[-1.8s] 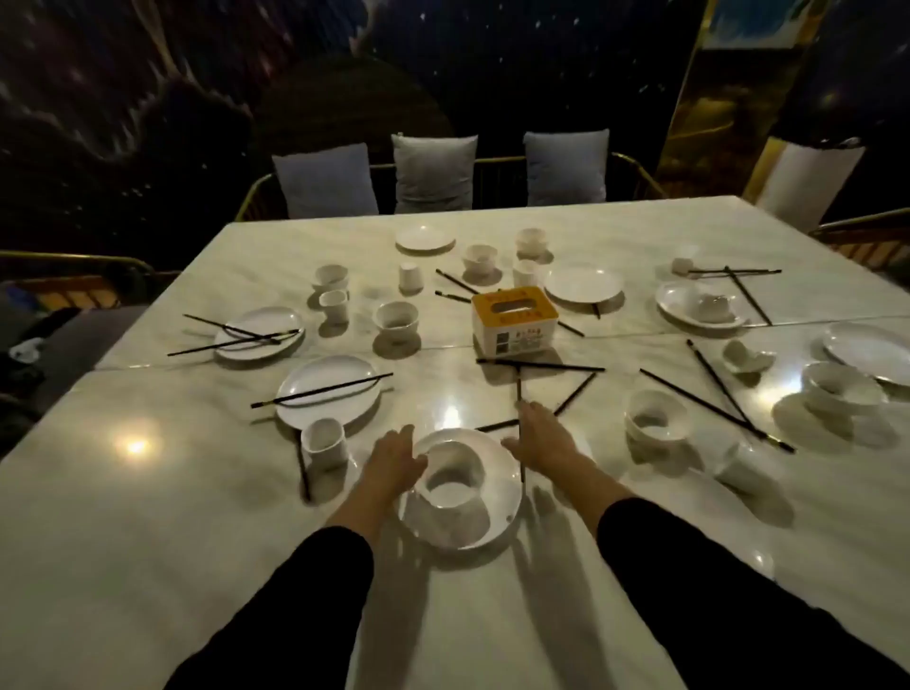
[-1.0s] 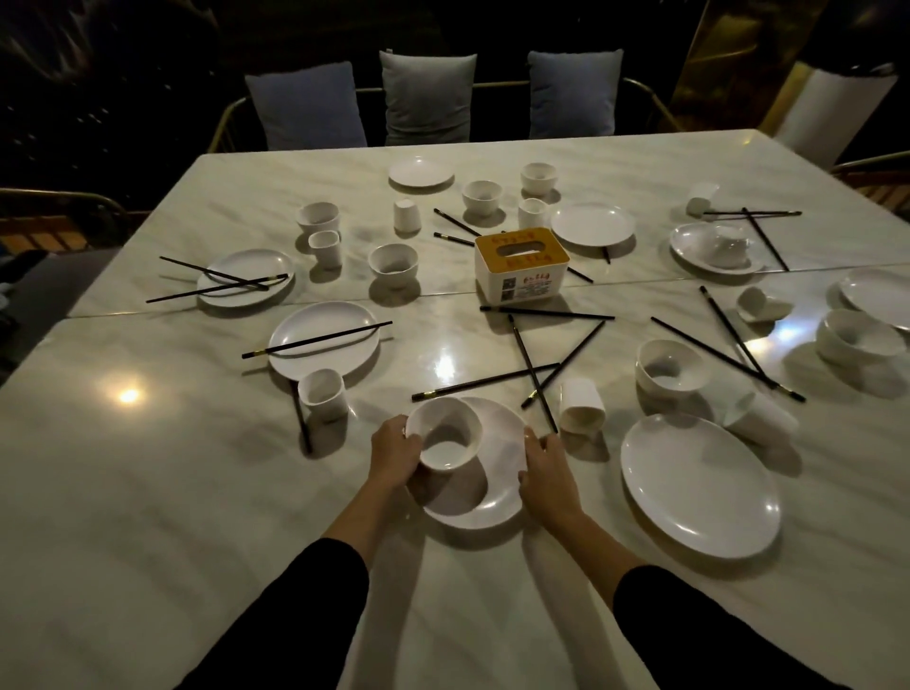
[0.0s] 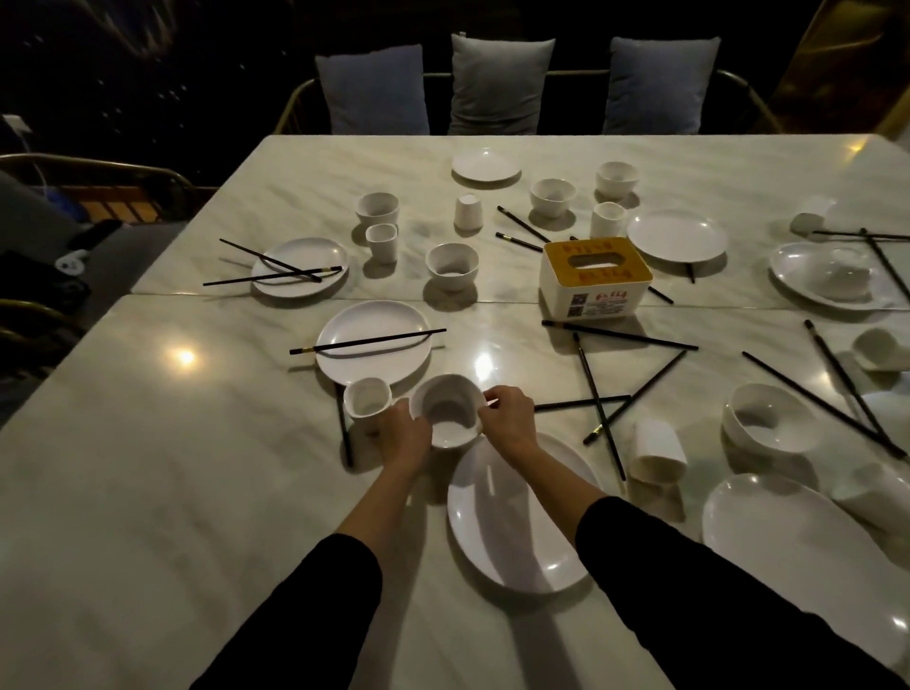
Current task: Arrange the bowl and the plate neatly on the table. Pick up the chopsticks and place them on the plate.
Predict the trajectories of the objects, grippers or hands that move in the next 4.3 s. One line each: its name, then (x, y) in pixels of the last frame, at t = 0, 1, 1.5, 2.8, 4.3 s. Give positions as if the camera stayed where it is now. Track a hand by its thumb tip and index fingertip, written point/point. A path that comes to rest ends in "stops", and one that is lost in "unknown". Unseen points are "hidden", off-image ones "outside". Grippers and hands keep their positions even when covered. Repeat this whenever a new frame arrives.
white plate: (522, 512) (541, 606) (524, 674) (521, 645) (521, 645)
white bowl: (448, 411) (434, 516) (414, 560) stops
black chopstick with gold band: (549, 407) (549, 407) (549, 407) (496, 397) outside
black chopstick with gold band: (597, 403) (597, 403) (597, 403) (582, 388) outside
left hand: (419, 418)/(421, 409) (396, 508)/(402, 502) (374, 555)/(379, 538) (475, 402)/(483, 387) outside
right hand: (480, 407)/(482, 402) (567, 525)/(556, 515) (565, 591)/(547, 571) (613, 373)/(599, 369) outside

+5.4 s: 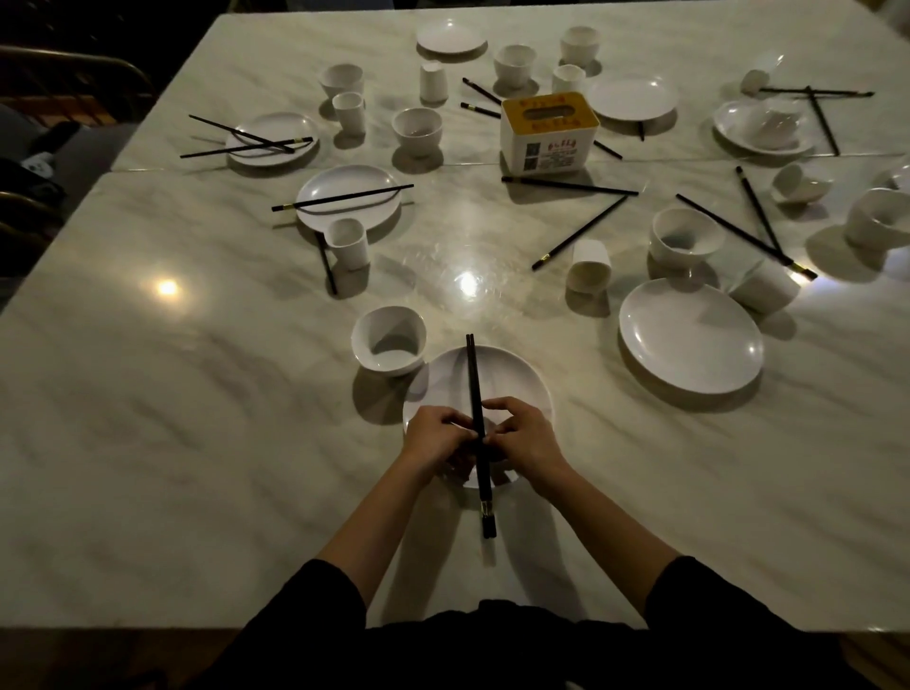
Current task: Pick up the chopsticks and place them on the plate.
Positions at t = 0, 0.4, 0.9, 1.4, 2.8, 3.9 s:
white plate: (479, 413) (479, 413) (479, 413) (478, 414) (475, 443) (449, 411)
white bowl: (390, 341) (390, 341) (390, 341) (390, 341) (388, 339) (365, 336)
black chopstick with gold band: (476, 432) (477, 438) (477, 440) (448, 439) stops
black chopstick with gold band: (482, 432) (482, 438) (483, 440) (453, 439) stops
left hand: (472, 433)/(475, 427) (472, 437)/(474, 430) (472, 439)/(474, 432) (404, 425)/(405, 409) (366, 361)/(368, 344) (335, 357)/(347, 333)
right hand: (488, 437)/(485, 402) (488, 440)/(486, 407) (486, 441)/(486, 408) (546, 421)/(550, 389) (548, 451)/(543, 427) (518, 421)/(515, 397)

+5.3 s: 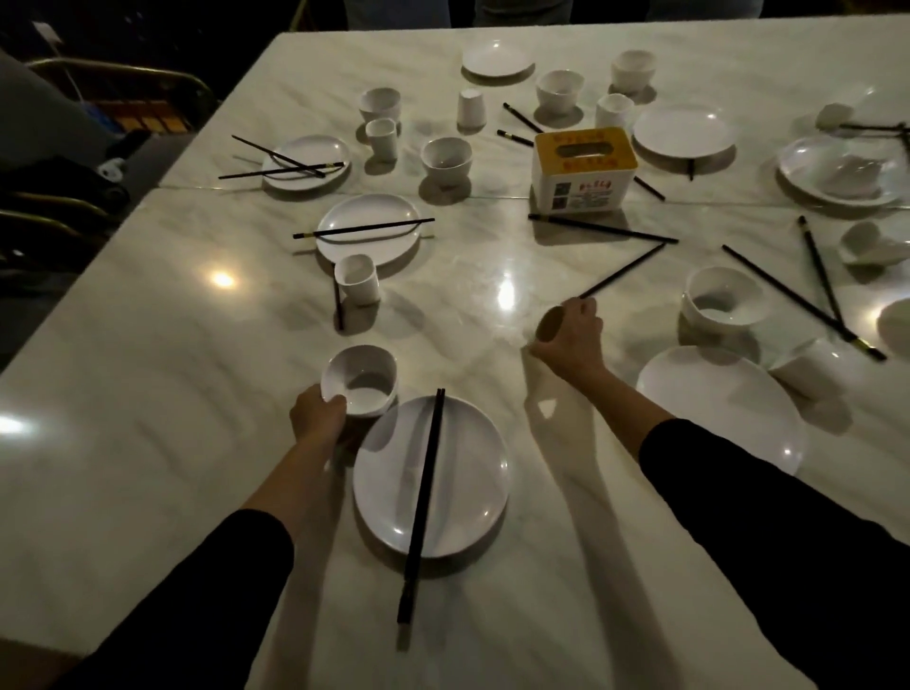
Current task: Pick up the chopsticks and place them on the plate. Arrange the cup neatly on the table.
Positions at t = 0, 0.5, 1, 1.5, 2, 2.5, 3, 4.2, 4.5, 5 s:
small white cup: (557, 327) (490, 372) (477, 377) (482, 379) stops
white plate: (725, 408) (725, 408) (725, 408) (725, 408) (725, 408) (725, 408) (725, 408) (707, 431) (723, 455) (719, 461)
left hand: (336, 400)/(330, 395) (344, 398)/(326, 374) (334, 396)/(330, 344) (334, 389)/(305, 358) (356, 460)/(376, 427) (357, 460)/(377, 427) (395, 457)/(399, 445) (689, 466)/(659, 421) (713, 472)/(668, 416) (733, 317)/(690, 312)
right hand: (530, 350)/(564, 311) (476, 398)/(490, 353) (464, 411)/(475, 344) (470, 410)/(481, 353) (475, 410)/(504, 362) (479, 415)/(505, 363) (490, 433)/(521, 404) (811, 475)/(809, 435) (835, 470)/(858, 443) (793, 379)/(826, 344)

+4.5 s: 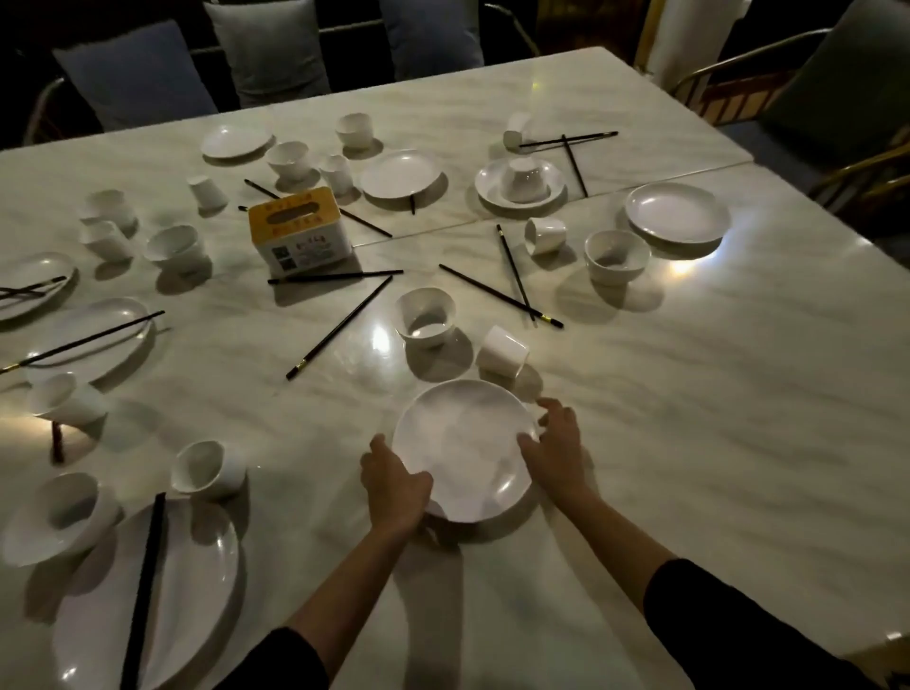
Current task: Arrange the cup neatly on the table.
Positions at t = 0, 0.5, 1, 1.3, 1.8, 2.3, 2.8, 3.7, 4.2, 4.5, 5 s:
white bowl: (425, 317) (424, 315) (399, 353) (380, 381) (374, 387) stops
small white cup: (502, 353) (496, 349) (507, 344) (510, 357) (518, 361) stops
black chopstick with gold band: (340, 327) (340, 327) (340, 327) (340, 327) (340, 327) (340, 327) (324, 352) (380, 338) (451, 451) (462, 458) (469, 454)
black chopstick with gold band: (336, 276) (336, 276) (336, 276) (336, 276) (336, 276) (336, 276) (344, 288) (426, 332) (492, 431) (494, 438) (477, 451)
left hand: (420, 478)/(382, 439) (422, 331)/(398, 335) (378, 370)/(367, 373) (356, 403)/(348, 404) (342, 379)/(334, 378) (330, 337)/(325, 322) (319, 344)/(318, 341) (380, 350)/(381, 343) (459, 457)/(455, 452) (464, 469)/(460, 468) (467, 461)/(466, 459)
right hand: (520, 437)/(537, 406) (484, 367)/(505, 330) (504, 374)/(513, 331) (513, 388)/(516, 341) (518, 392)/(513, 346) (391, 302)/(392, 283) (343, 282)/(335, 274) (441, 324)/(431, 319) (489, 418)/(481, 416) (491, 429)/(481, 418) (487, 458)/(482, 440)

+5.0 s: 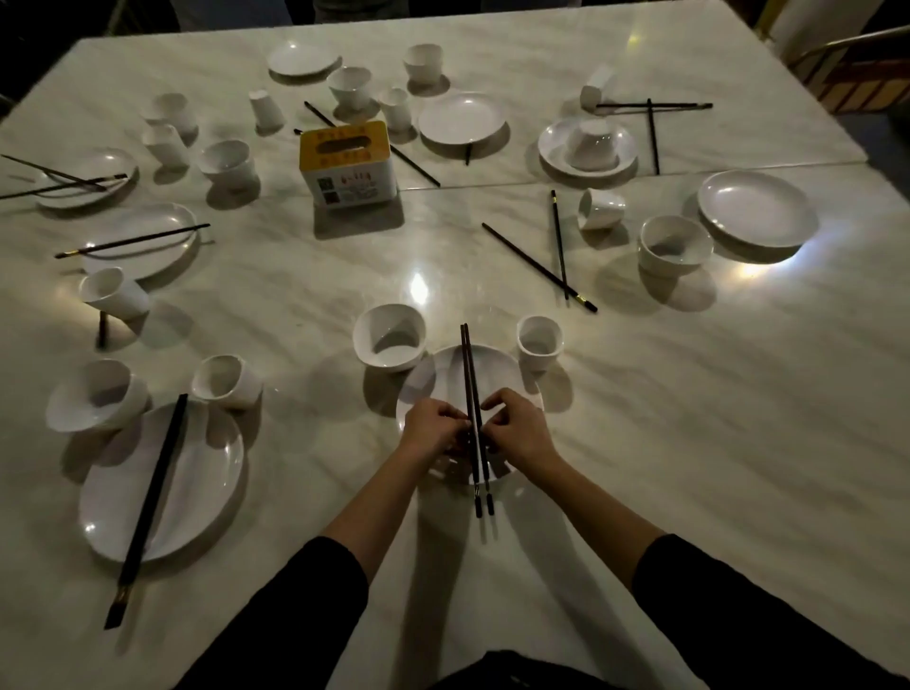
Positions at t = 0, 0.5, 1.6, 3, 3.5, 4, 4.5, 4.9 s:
white plate: (469, 415) (469, 415) (469, 415) (492, 448) stops
white bowl: (390, 337) (390, 337) (390, 337) (390, 337) (389, 338) (393, 364) (400, 375) (399, 374)
small white cup: (539, 343) (539, 343) (539, 343) (548, 360) (547, 359) stops
black chopstick with gold band: (471, 420) (470, 425) (471, 434) (494, 473) stops
black chopstick with gold band: (479, 418) (476, 425) (477, 434) (500, 473) stops
left hand: (466, 426)/(466, 424) (465, 431)/(469, 431) (466, 440)/(466, 440) (416, 460)/(421, 422) (375, 353)/(356, 359) (377, 392)/(378, 382) (400, 411)/(400, 402) (417, 464)/(426, 462)
right hand: (487, 428)/(485, 409) (480, 432)/(485, 425) (479, 446)/(483, 442) (544, 391)/(539, 334) (544, 394)/(539, 331) (541, 386)/(533, 328) stops

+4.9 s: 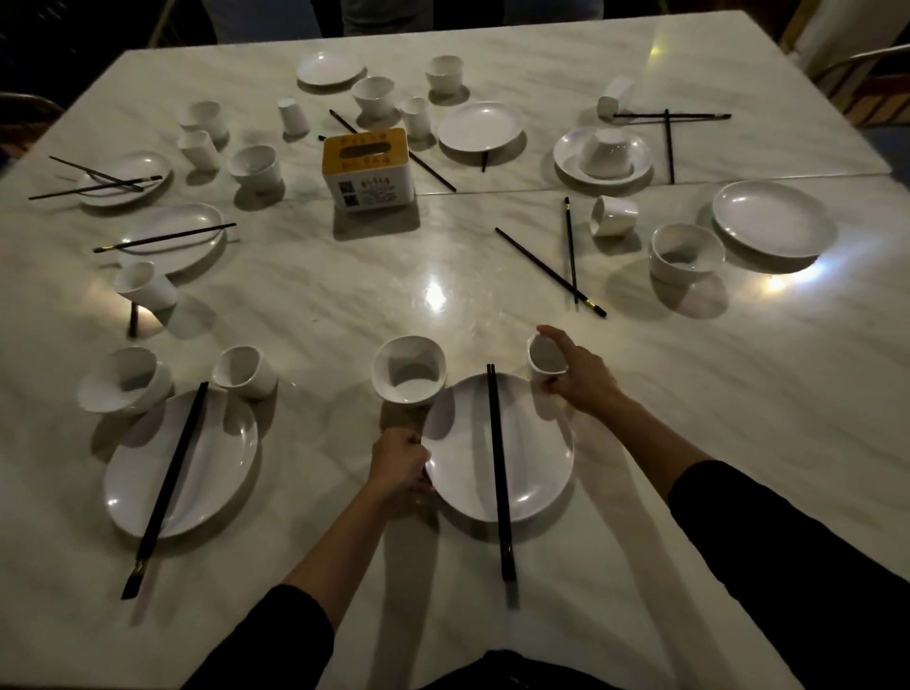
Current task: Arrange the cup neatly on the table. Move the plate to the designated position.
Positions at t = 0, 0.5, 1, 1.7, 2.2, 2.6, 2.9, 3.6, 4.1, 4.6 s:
left hand: (422, 457)/(431, 455) (445, 450)/(430, 434) (498, 470)/(493, 445) (493, 471)/(483, 436) (613, 490)/(610, 455) (673, 536)/(679, 507) (881, 554)/(843, 503) outside outside outside
right hand: (545, 386)/(541, 328) (538, 378)/(573, 324) (507, 465)/(502, 440) (513, 463)/(511, 434) (648, 487)/(657, 451) (790, 610)/(818, 575) (902, 587)/outside outside outside outside

